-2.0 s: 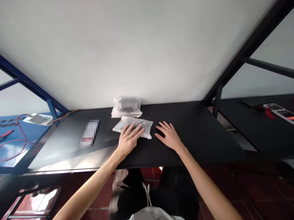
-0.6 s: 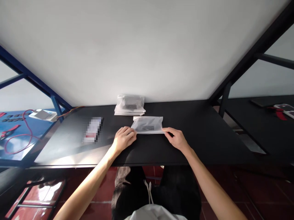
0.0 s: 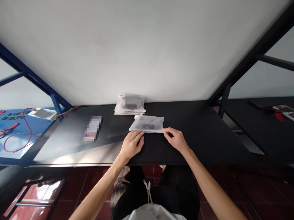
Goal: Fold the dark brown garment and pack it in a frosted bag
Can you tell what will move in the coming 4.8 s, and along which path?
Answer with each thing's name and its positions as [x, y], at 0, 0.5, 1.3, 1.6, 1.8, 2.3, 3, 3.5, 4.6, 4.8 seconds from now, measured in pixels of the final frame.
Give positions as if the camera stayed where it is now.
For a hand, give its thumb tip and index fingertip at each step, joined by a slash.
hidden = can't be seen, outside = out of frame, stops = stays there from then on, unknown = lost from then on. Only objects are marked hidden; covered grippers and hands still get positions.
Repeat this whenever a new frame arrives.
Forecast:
frosted plastic zip bag: [147, 124] [148, 124] [149, 125] [150, 123] [149, 124] [147, 129] [157, 120] [162, 113] [167, 107] [167, 107]
dark brown garment: hidden hidden hidden hidden hidden [155, 140] [149, 142] [147, 141] [160, 127] [160, 127]
left hand: [142, 137]/[146, 133] [144, 138]/[148, 131] [146, 134]/[151, 124] [151, 128]/[155, 123] [149, 131]/[156, 127] [149, 146]/[157, 142] [138, 150]/[148, 147] [138, 149]/[147, 145] [153, 137]/[160, 128] [160, 137]/[160, 130]
right hand: [165, 132]/[161, 132] [164, 132]/[160, 132] [164, 132]/[159, 132] [164, 131]/[159, 132] [165, 131]/[160, 132] [166, 131]/[161, 132] [176, 126]/[171, 126] [166, 124]/[164, 117] [169, 126]/[165, 125] [170, 125]/[166, 123]

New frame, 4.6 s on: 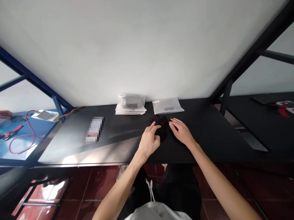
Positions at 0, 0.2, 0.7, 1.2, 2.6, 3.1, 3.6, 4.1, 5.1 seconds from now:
dark brown garment: [161, 126] [162, 126] [163, 126] [156, 129] [151, 129] [152, 129] [153, 130] [152, 138] [157, 141]
left hand: [155, 135]/[161, 127] [161, 136]/[161, 128] [163, 129]/[165, 128] [142, 136]/[141, 138] [125, 134]/[123, 127] [131, 131]/[133, 126] [128, 134]/[131, 133] [127, 152]/[130, 154] [146, 122]/[144, 122]
right hand: [170, 124]/[166, 123] [171, 123]/[167, 122] [172, 126]/[168, 121] [173, 129]/[170, 123] [174, 129]/[172, 123] [176, 130]/[175, 127] [180, 131]/[178, 133] [184, 157]/[178, 158] [179, 121]/[176, 121]

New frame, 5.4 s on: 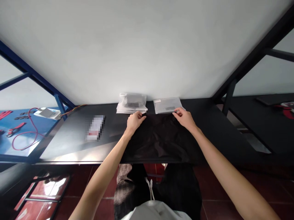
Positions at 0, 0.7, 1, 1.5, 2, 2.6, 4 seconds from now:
frosted plastic zip bag: [132, 101] [132, 101] [132, 101] [132, 101] [132, 101] [132, 102] [145, 126]
left hand: [144, 117]/[142, 117] [142, 121]/[144, 123] [147, 136]/[147, 127] [147, 138]/[147, 128] [133, 115]/[139, 106] [133, 109]/[139, 100] [144, 135]/[152, 126]
right hand: [172, 113]/[173, 113] [174, 114]/[174, 117] [162, 134]/[160, 127] [162, 135]/[159, 127] [162, 134]/[159, 127] [163, 134]/[159, 127] [161, 134]/[156, 135]

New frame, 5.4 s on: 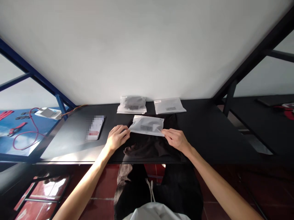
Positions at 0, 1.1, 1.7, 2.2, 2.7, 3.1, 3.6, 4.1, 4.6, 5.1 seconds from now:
frosted plastic zip bag: [147, 125] [148, 124] [149, 123] [147, 127] [147, 126] [146, 130] [148, 128] [153, 120] [168, 103] [169, 104]
dark brown garment: hidden hidden hidden hidden [151, 139] [152, 147] [153, 150] [148, 144] [147, 140] [147, 138]
left hand: [129, 131]/[129, 133] [144, 132]/[150, 123] [152, 127]/[157, 122] [148, 135]/[155, 124] [143, 142]/[155, 133] [143, 156]/[158, 147] [143, 161]/[158, 154] [138, 156]/[153, 148] [137, 159]/[152, 150] [137, 156]/[151, 146]
right hand: [165, 133]/[158, 133] [165, 133]/[159, 133] [164, 132]/[159, 133] [164, 133]/[160, 134] [165, 132]/[160, 133] [165, 130]/[162, 133] [167, 129]/[163, 131] [172, 123]/[166, 122] [185, 105]/[181, 103] [188, 110]/[183, 106]

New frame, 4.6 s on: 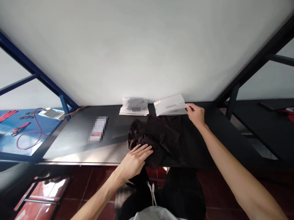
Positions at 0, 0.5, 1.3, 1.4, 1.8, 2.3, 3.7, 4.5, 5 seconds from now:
dark brown garment: [149, 142] [149, 140] [150, 135] [151, 134] [151, 134] [155, 135] [154, 136] [155, 136] [156, 137]
left hand: [139, 161]/[154, 152] [140, 157]/[153, 148] [162, 121]/[162, 118] [168, 120]/[165, 117] [174, 131]/[173, 129] [154, 124]/[151, 121] [127, 129]/[126, 130] [133, 128]/[135, 121] [131, 148]/[132, 149]
right hand: [187, 107]/[183, 105] [190, 113]/[186, 108] [181, 129]/[176, 126] [184, 130]/[178, 128] [188, 131]/[183, 130] [179, 137]/[175, 132] [179, 137]/[175, 128] [178, 138]/[176, 138] [192, 144]/[186, 149]

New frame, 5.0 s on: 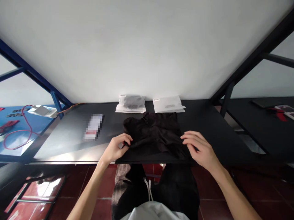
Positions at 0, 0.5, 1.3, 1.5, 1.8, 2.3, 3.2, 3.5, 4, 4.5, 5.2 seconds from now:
frosted plastic zip bag: [131, 103] [131, 103] [131, 103] [131, 103] [131, 103] [131, 103] [131, 103] [131, 102] [132, 104] [145, 127] [146, 126]
left hand: [127, 146]/[128, 147] [122, 153]/[131, 150] [145, 120]/[148, 120] [145, 114]/[145, 114] [144, 116]/[143, 115] [148, 124]/[148, 120] [134, 116]/[139, 110] [132, 111]/[139, 102] [131, 109]/[139, 99] [141, 136]/[153, 125] [154, 139]/[158, 137]
right hand: [188, 141]/[182, 146] [188, 156]/[180, 155] [178, 124]/[176, 125] [180, 113]/[181, 116] [175, 117]/[177, 115] [169, 123]/[167, 121] [160, 135]/[157, 127] [160, 135]/[156, 127] [160, 135]/[156, 127] [162, 134]/[158, 128] [163, 134]/[157, 134]

